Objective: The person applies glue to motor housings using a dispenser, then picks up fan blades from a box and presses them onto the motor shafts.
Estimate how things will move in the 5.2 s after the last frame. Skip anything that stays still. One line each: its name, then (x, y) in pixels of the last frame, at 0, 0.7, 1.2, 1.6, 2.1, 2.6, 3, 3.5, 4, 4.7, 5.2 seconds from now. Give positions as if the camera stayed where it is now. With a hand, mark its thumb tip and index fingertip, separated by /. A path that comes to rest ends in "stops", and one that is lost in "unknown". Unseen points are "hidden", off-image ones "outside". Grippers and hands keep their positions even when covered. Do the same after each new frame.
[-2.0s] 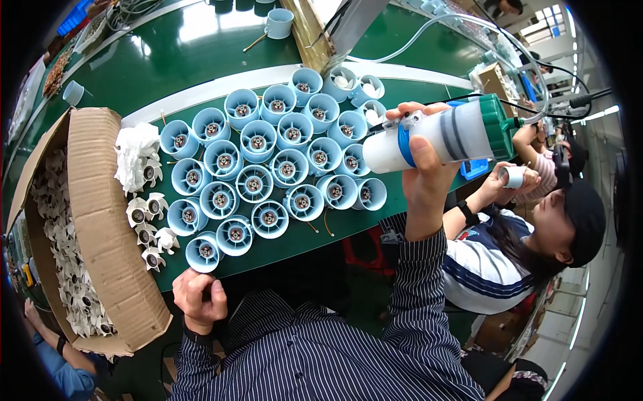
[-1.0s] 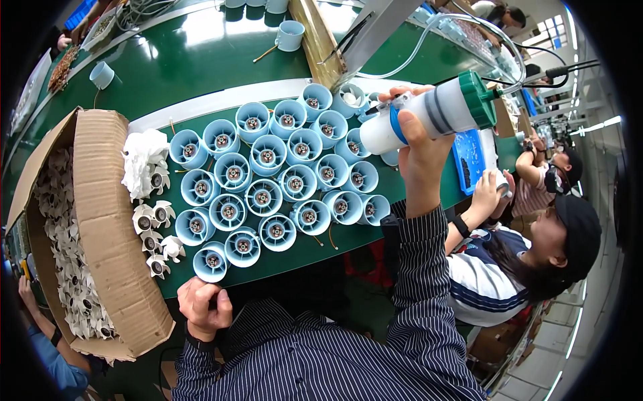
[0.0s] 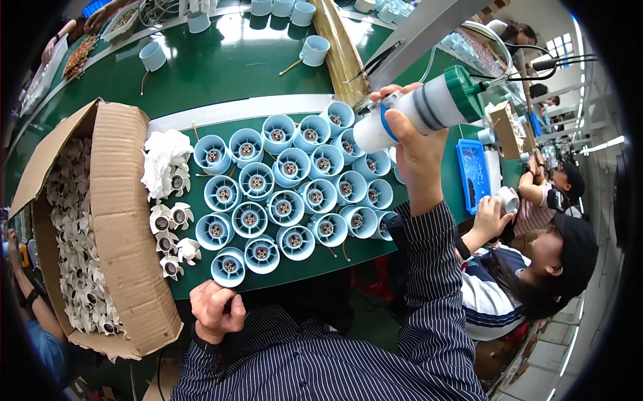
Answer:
white glue dispenser with green cap: (418, 112) (425, 105) (401, 85) (402, 85) (395, 83) (379, 90) (397, 82) (436, 89) (474, 139) (467, 114) (463, 101)
left hand: (235, 294)/(230, 293) (235, 295)/(231, 293) (236, 295)/(231, 294) (236, 296)/(232, 294) (236, 294)/(232, 293) (236, 297)/(233, 295) (233, 287)/(230, 284) (225, 289)/(219, 279) (233, 275)/(232, 276) (242, 256)/(237, 257) (244, 256)/(239, 255)
right hand: (386, 114)/(401, 89) (392, 104)/(410, 78) (365, 82)/(384, 63) (369, 81)/(387, 62) (360, 85)/(378, 59) (340, 95)/(358, 71) (348, 88)/(364, 60) (404, 100)/(438, 56) (432, 154)/(423, 89) (413, 83)/(407, 61) (448, 108)/(436, 72)

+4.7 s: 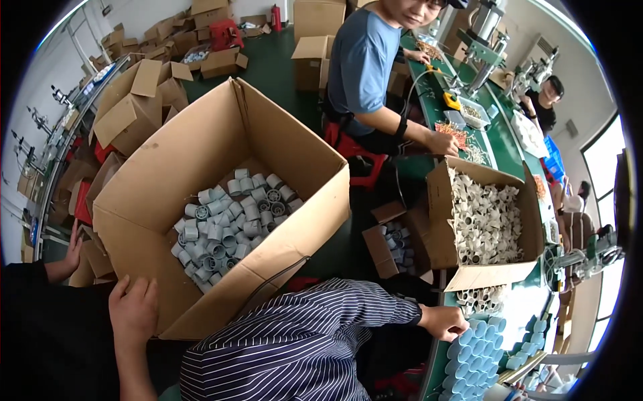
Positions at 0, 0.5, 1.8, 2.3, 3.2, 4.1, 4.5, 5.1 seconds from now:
left hand: (454, 335)/(454, 332) (456, 337)/(457, 334) (438, 325)/(440, 321) (443, 324)/(438, 321) (443, 324)/(438, 321) (448, 318)/(444, 316) stops
right hand: (512, 399)/(520, 394) outside outside outside outside outside outside outside

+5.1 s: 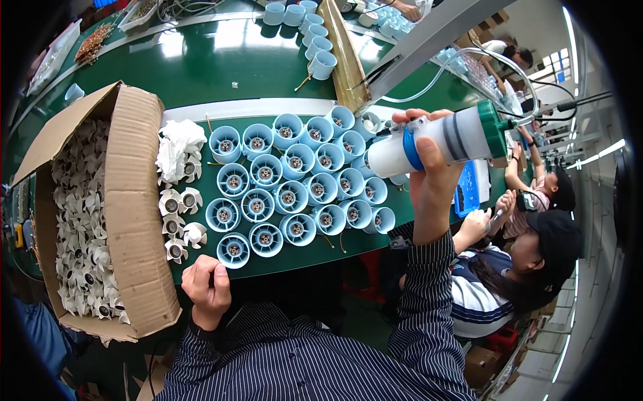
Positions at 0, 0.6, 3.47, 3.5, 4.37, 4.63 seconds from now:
white glue dispenser with green cap: (437, 143) (392, 124) (389, 86) (388, 85) (343, 84) (348, 84)
right hand: (420, 139)/(431, 113) (364, 125)/(379, 102) (363, 83)/(379, 65) (364, 81)/(380, 63) (312, 85)/(327, 66) (317, 85)/(333, 66)

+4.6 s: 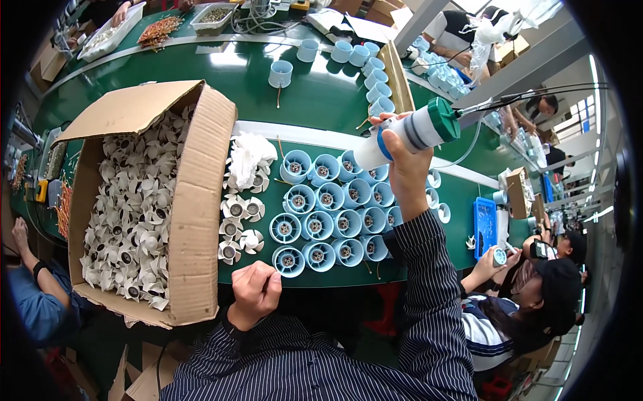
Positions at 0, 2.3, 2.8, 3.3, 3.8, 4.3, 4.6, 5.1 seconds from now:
white glue dispenser with green cap: (408, 135) (416, 169) (439, 195) (431, 202) (446, 215) (435, 236) (434, 236) (444, 243)
right hand: (384, 132)/(397, 117) (395, 168)/(409, 147) (421, 194)/(433, 169) (412, 204)/(426, 179) (430, 216)/(444, 190) (415, 242)/(430, 213) (412, 240)/(432, 211) (424, 249)/(440, 217)

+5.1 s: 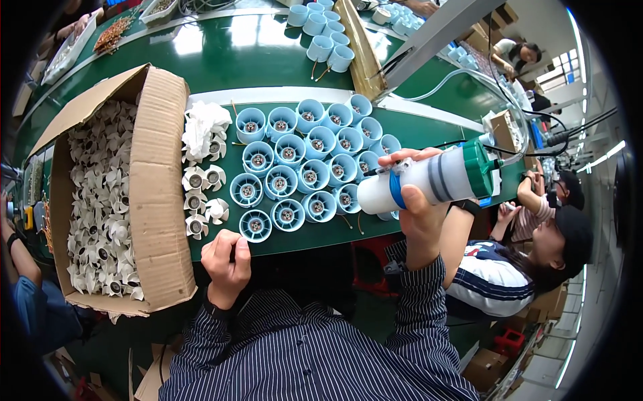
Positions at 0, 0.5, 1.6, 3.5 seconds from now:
white glue dispenser with green cap: (425, 180) (386, 180) (400, 162) (387, 178)
right hand: (401, 189)/(416, 153) (356, 193)/(373, 156) (368, 171)/(385, 133) (357, 189)/(375, 152)

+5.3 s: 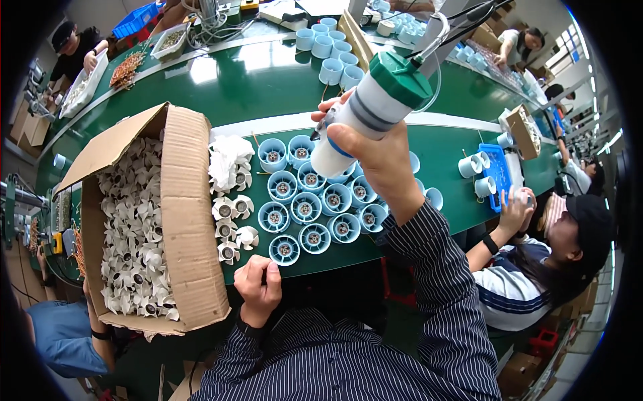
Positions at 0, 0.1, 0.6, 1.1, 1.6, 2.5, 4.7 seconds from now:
white glue dispenser with green cap: (364, 115) (354, 121) (351, 127) (351, 127) (351, 97) (333, 97) (372, 195)
right hand: (329, 128)/(338, 96) (320, 137)/(330, 105) (318, 142)/(330, 112) (320, 141)/(332, 112) (314, 108)/(327, 80) (303, 105)/(311, 87) (345, 216)/(359, 166)

